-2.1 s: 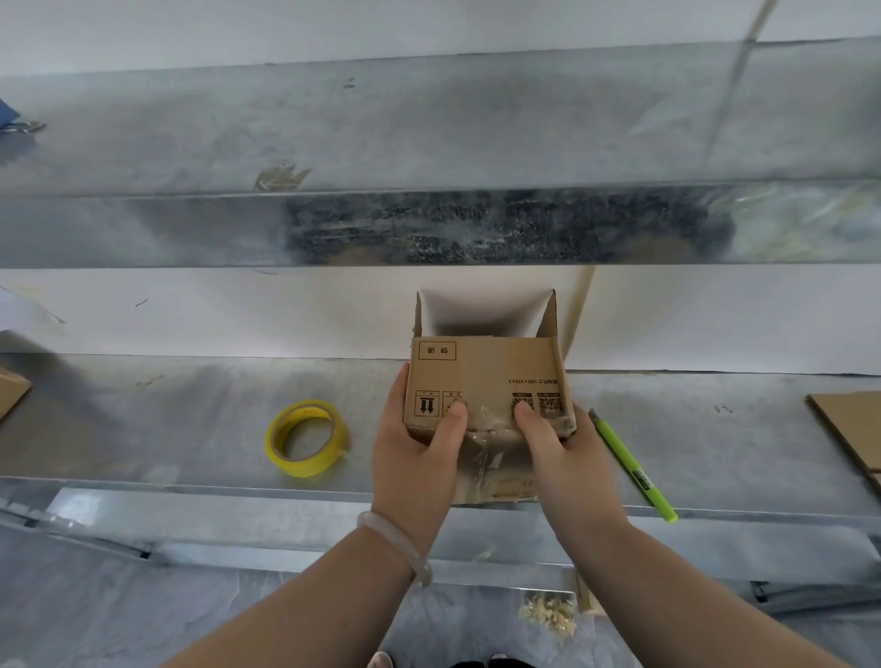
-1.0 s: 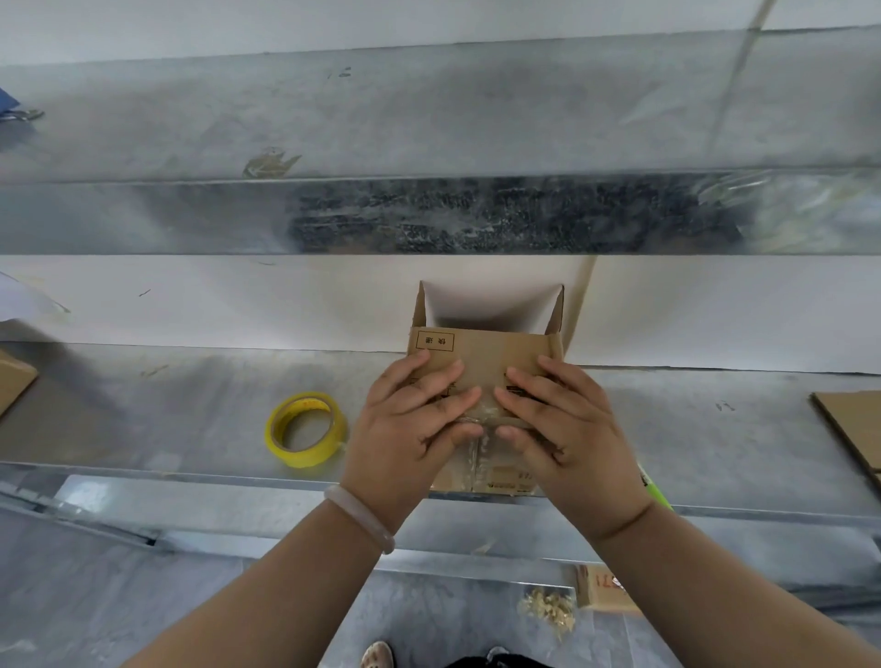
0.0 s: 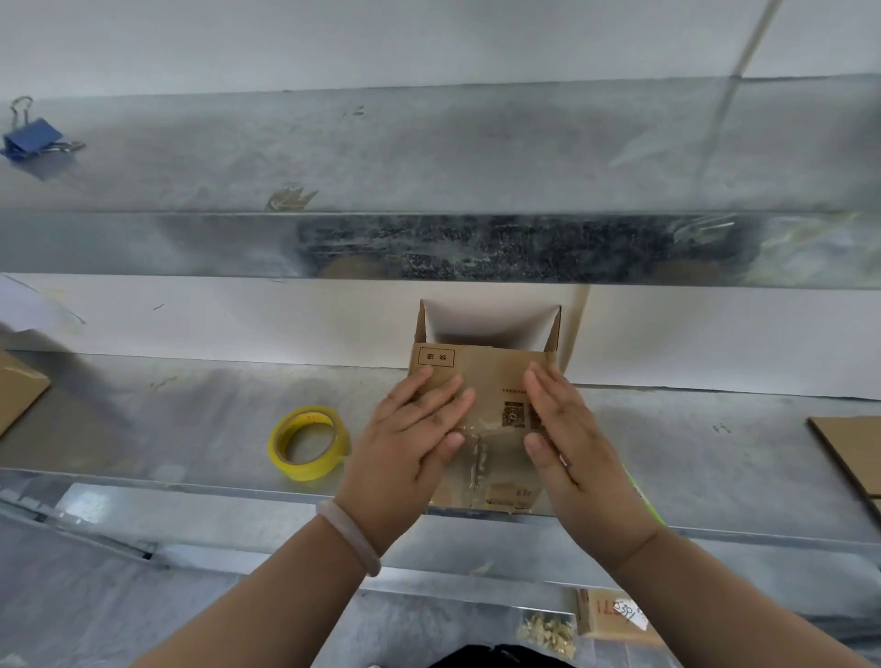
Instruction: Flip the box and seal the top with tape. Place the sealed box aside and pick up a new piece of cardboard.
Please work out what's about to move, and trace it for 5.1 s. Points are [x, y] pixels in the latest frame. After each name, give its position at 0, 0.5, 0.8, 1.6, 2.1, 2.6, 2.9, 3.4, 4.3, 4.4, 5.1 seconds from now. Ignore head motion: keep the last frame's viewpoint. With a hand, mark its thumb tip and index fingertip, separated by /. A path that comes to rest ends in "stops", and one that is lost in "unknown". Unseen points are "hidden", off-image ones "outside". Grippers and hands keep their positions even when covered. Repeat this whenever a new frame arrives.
printed brown cardboard box with SF logo: [483, 410] [481, 422] [470, 442] [460, 436] [488, 470] [480, 449] [487, 445] [485, 427] [217, 429] [130, 444] outside
left hand: [458, 425]/[468, 379] [421, 410]/[399, 372] [380, 389]/[374, 354] [395, 437]/[381, 371] [441, 517]/[402, 424] [377, 417]/[366, 390] [389, 414]/[398, 413] [380, 400]/[389, 401] [85, 434]/[106, 422] [1, 461]/[26, 446] outside
right hand: [526, 428]/[522, 372] [551, 414]/[552, 372] [539, 408]/[545, 336] [548, 394]/[551, 359] [563, 461]/[557, 433] [563, 405]/[579, 399] [499, 432]/[614, 365] [599, 402]/[590, 397] [344, 381]/[350, 416] [274, 384]/[283, 420] [32, 356]/[63, 360]

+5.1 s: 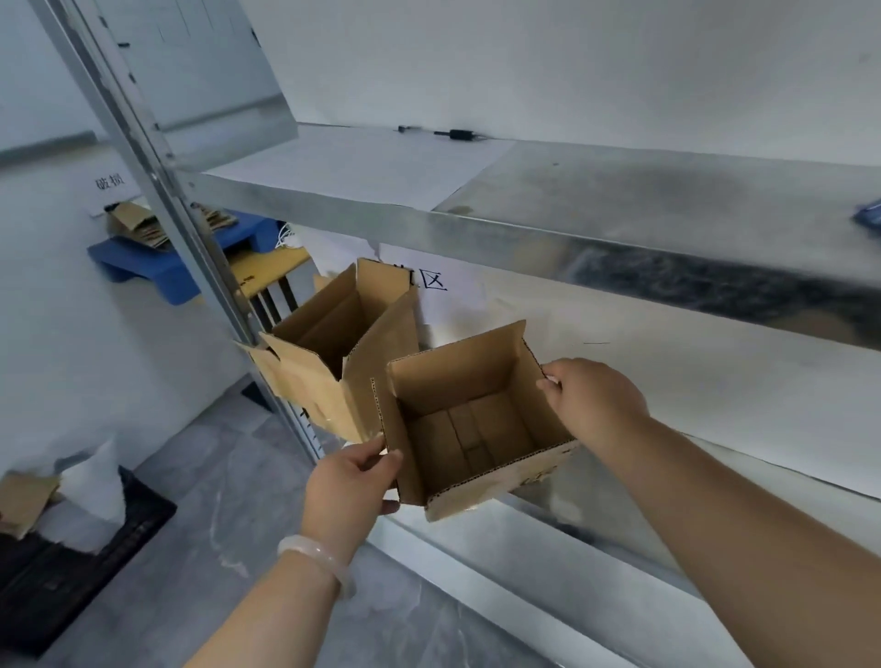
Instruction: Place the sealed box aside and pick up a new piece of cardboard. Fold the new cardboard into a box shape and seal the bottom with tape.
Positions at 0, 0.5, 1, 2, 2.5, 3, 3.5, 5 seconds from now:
printed brown cardboard box with SF logo: [471, 420] [458, 416] [431, 409] [416, 387] hidden hidden hidden hidden
left hand: [392, 451]/[388, 437] [388, 448]/[376, 391] [390, 469]/[417, 447] [680, 559]/[728, 508] unknown
right hand: [544, 374]/[548, 381] [542, 417]/[586, 396] [492, 447]/[507, 398] [757, 649]/[849, 588] unknown

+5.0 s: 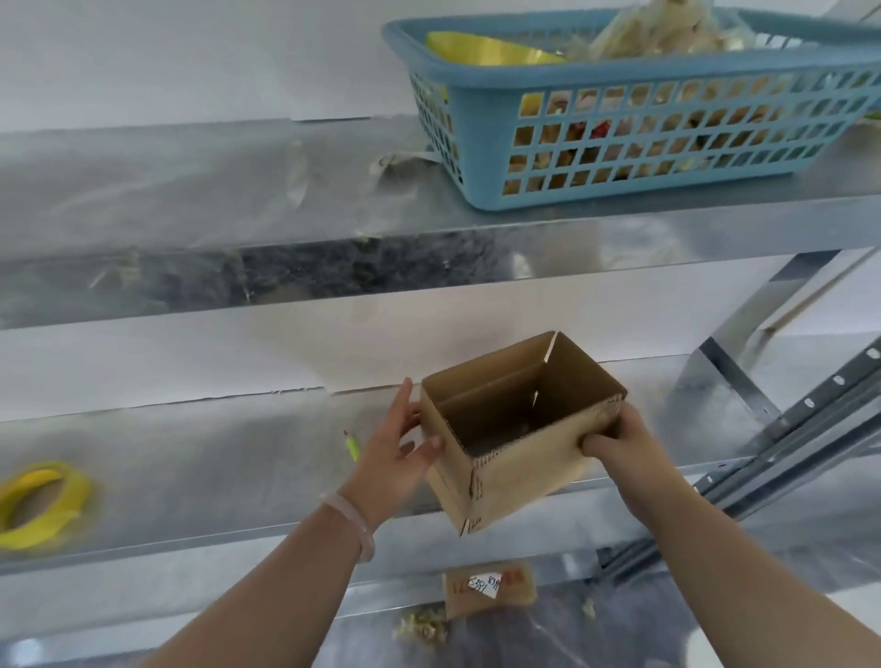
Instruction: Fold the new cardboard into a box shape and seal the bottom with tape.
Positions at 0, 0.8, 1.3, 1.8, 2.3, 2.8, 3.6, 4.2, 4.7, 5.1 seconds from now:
plain foldable cardboard box with small yellow sticker: [520, 430] [530, 419] [536, 415] [536, 410] [531, 413] [516, 425] [520, 421] [522, 428] [508, 436] [506, 437]
left hand: [440, 440]/[414, 379] [452, 397]/[450, 359] [484, 393]/[477, 348] [496, 368]/[501, 334] [508, 393]/[475, 335] [474, 415]/[481, 388] [481, 413]/[480, 377] [481, 450]/[482, 401] [477, 447]/[473, 403] [479, 434]/[475, 413]
right hand: [580, 449]/[581, 407] [594, 437]/[602, 376] [581, 376]/[560, 358] [595, 452]/[544, 401] [577, 428]/[573, 409] [560, 419]/[561, 363] [560, 411]/[559, 370] [564, 445]/[565, 395] [543, 449]/[544, 401] [541, 431]/[530, 403]

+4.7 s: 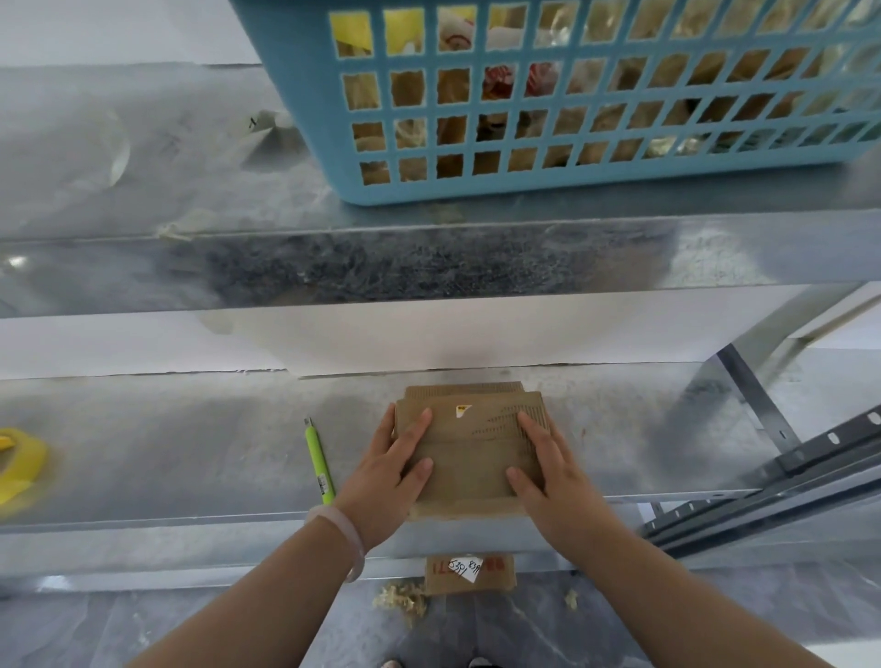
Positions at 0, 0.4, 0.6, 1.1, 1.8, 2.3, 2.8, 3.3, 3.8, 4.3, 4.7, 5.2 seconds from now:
plain foldable cardboard box with small yellow sticker: [469, 448] [469, 449] [468, 448] [468, 448] [469, 446] [460, 450] [434, 450] [439, 458] [450, 459] [470, 457] stops
yellow tape roll: [18, 467] [18, 467] [18, 467] [18, 467] [18, 467] [18, 467] outside [25, 438] [318, 428] [387, 445] [386, 451] [411, 459]
left hand: [433, 457]/[434, 408] [436, 443]/[441, 415] [441, 462]/[445, 429] [453, 463]/[447, 407] [439, 466]/[430, 426] [380, 484]/[374, 417] [16, 491]/[4, 459] [34, 454]/[42, 444] [307, 446]/[328, 430] [413, 458]/[408, 429] [420, 464]/[405, 430] [402, 492]/[396, 475]
right hand: [507, 466]/[518, 411] [506, 447]/[504, 409] [498, 465]/[488, 426] [489, 461]/[493, 422] [498, 472]/[498, 421] [466, 490]/[478, 419] [442, 471]/[455, 412] [445, 486]/[469, 422] [437, 457]/[434, 427] [411, 450]/[411, 419] [421, 451]/[419, 442] [459, 429]/[460, 436]

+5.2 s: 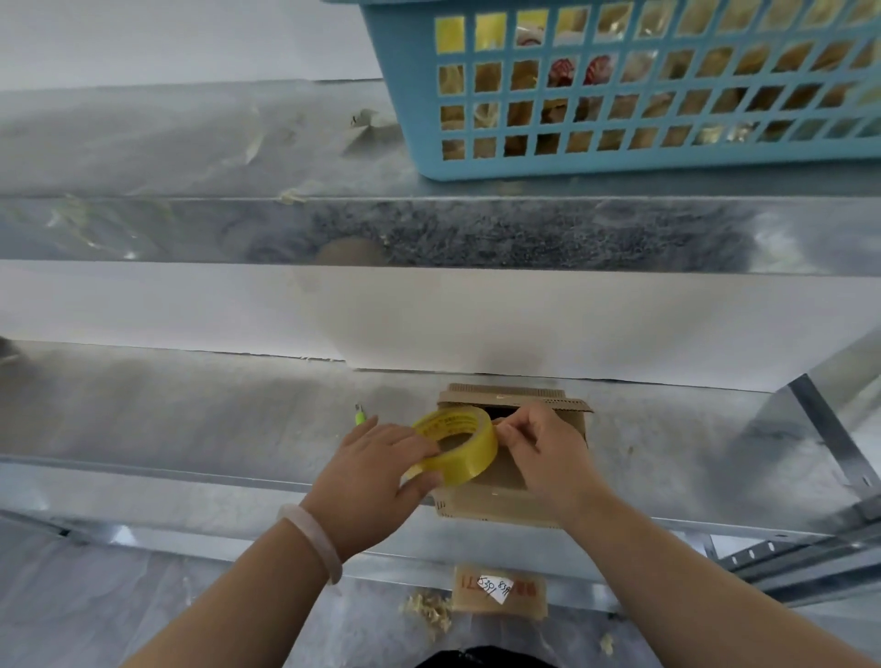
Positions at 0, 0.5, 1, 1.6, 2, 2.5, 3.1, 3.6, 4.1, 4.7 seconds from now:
plain foldable cardboard box with small yellow sticker: [509, 455] [506, 452] [506, 460] [493, 468] [497, 470] [507, 471] [529, 468] stops
yellow tape roll: [452, 446] [455, 443] [471, 434] [443, 465] [474, 435] [493, 428] [532, 429] [540, 424] [564, 423] [569, 420]
left hand: [441, 472]/[436, 458] [461, 466]/[450, 459] [477, 436]/[466, 428] [457, 414]/[431, 439] [488, 427]/[480, 414] [505, 419]/[498, 405] [516, 427]/[512, 424] [544, 436]/[521, 429] [558, 428]/[546, 419] [556, 432]/[555, 419]
right hand: [501, 424]/[500, 430] [526, 438]/[527, 447] [535, 427]/[537, 437] [506, 450]/[510, 459] [532, 425]/[531, 431] [571, 407]/[569, 415] [633, 412]/[630, 416] [672, 423]/[669, 430] [574, 444]/[573, 453] [591, 454]/[579, 428]

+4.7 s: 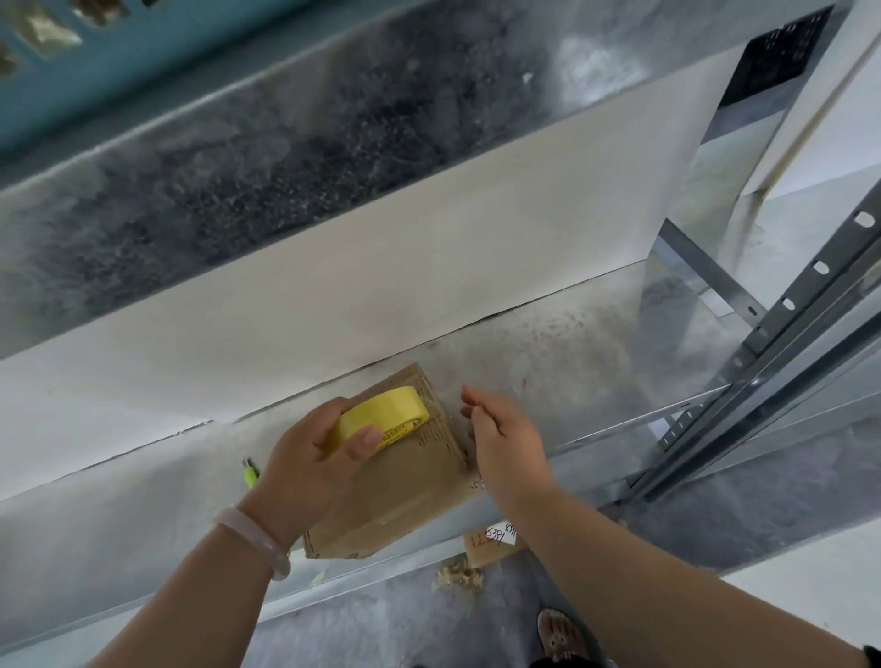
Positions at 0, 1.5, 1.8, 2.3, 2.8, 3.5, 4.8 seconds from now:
plain foldable cardboard box with small yellow sticker: [390, 466] [375, 467] [373, 467] [374, 464] [374, 464] [404, 446] [404, 439]
yellow tape roll: [380, 420] [277, 468] [239, 496] [228, 534] [255, 520] [234, 480] [280, 474]
left hand: [377, 436]/[382, 416] [294, 464]/[297, 439] [260, 483]/[268, 464] [226, 514]/[258, 478] [260, 497]/[270, 472] [307, 452]/[305, 459] [294, 472]/[308, 423]
right hand: [475, 411]/[458, 389] [423, 431]/[403, 391] [419, 436]/[406, 395] [425, 433]/[407, 395] [427, 435]/[401, 400] [458, 415]/[439, 375] [346, 508]/[365, 438]

